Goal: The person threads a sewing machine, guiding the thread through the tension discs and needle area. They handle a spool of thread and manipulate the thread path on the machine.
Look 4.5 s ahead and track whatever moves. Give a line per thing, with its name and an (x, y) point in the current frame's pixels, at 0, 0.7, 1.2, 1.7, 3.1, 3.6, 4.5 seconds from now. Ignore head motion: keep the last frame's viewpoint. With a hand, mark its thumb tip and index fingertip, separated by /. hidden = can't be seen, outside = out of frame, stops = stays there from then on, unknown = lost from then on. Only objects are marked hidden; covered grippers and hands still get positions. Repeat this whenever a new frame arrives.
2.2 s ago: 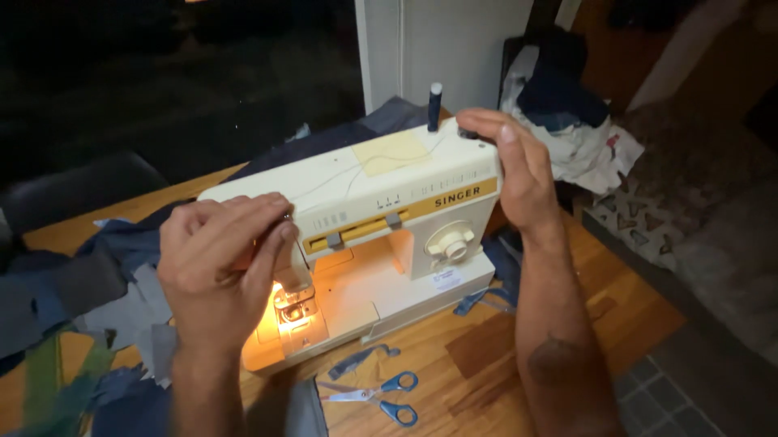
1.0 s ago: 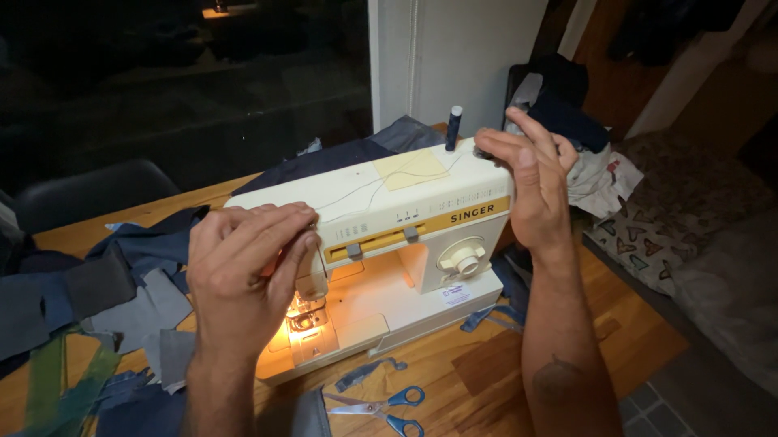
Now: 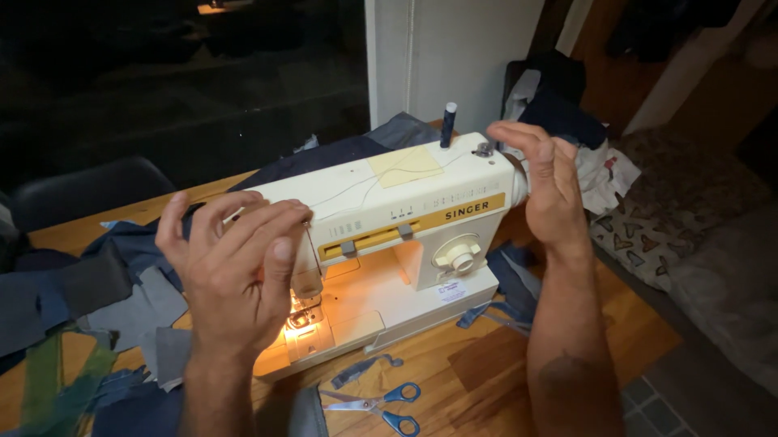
right hand: (547, 145)/(492, 131) (525, 151)/(476, 137) stops

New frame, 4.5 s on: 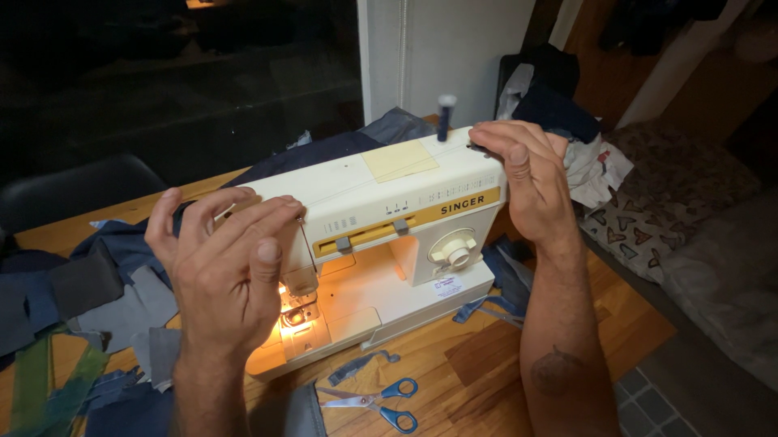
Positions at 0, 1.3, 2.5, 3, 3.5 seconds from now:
left hand: (270, 238)/(298, 210) (271, 237)/(298, 210) (286, 235)/(300, 211) (77, 336)/(64, 278) outside
right hand: (514, 149)/(471, 137) (514, 149)/(472, 137) (528, 143)/(480, 123) (501, 198)/(464, 164) unknown

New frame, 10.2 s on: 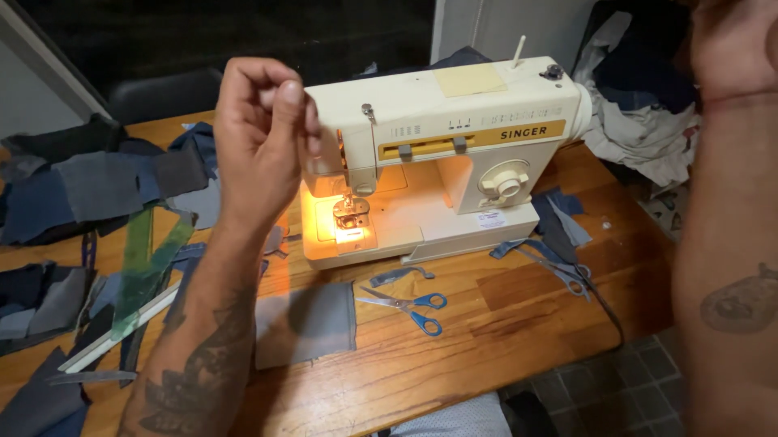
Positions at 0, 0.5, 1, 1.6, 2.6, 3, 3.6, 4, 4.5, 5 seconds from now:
navy thread spool: hidden hidden hidden (545, 10) (526, 46) (546, 15) outside (549, 13) (530, 43) (526, 43)
left hand: (297, 79)/(292, 84) (291, 72)/(289, 82) (282, 62)/(278, 68) (228, 71)/(232, 78) (224, 107)/(233, 117) (226, 108)/(236, 119) (228, 112)/(238, 120) (224, 124)/(233, 131) (208, 134)/(215, 133) (171, 132)/(181, 118)

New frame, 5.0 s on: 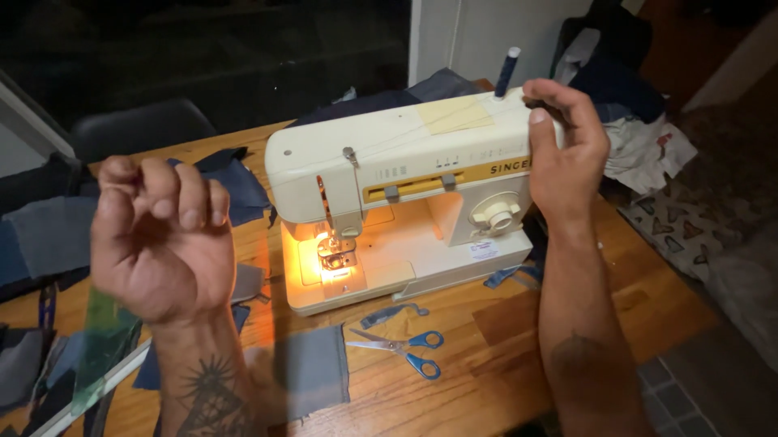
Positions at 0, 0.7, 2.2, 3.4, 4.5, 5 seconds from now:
left hand: (118, 192)/(130, 175) (137, 173)/(145, 161) (158, 166)/(207, 135) (470, 102)/(464, 115) (488, 117)/(492, 121) (446, 107)/(446, 119)
right hand: (540, 110)/(537, 86) (529, 110)/(520, 95) (549, 107)/(544, 87) (553, 117)/(543, 91) (542, 142)/(547, 140) (527, 123)/(524, 101)

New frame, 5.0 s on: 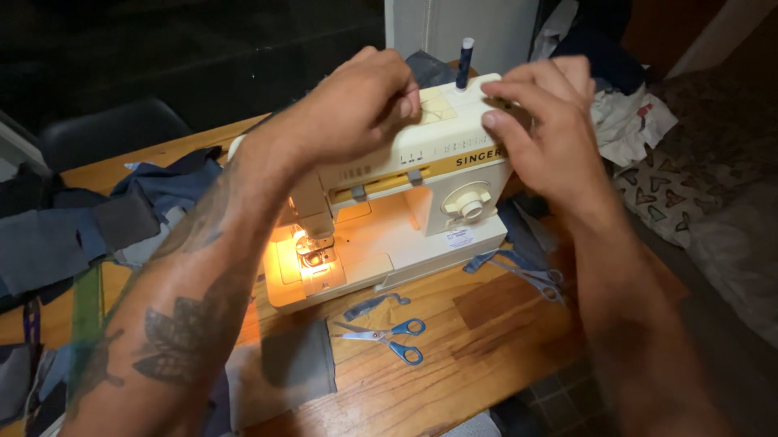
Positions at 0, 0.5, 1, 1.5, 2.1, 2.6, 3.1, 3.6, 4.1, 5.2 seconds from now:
small bobbin of navy thread: (499, 91) (499, 91) (499, 91) (499, 91) (499, 91) (496, 88) (493, 85) (513, 39) (488, 175) (362, 386)
left hand: (405, 104)/(407, 115) (332, 87)/(335, 94) (317, 129)/(349, 63) (331, 132)/(344, 134) (300, 112)/(322, 100) (284, 108)/(311, 95) (290, 108)/(312, 94) (314, 118)/(325, 89) (458, 230)/(460, 201) (373, 386)/(339, 359)
right hand: (486, 114)/(482, 92) (416, 124)/(422, 133) (328, 135)/(327, 139) (325, 144)/(311, 132) (499, 94)/(495, 85) (501, 94)/(502, 91) (491, 92)/(480, 82) (521, 44)/(508, 33) (506, 186)/(481, 158) (385, 362)/(376, 343)

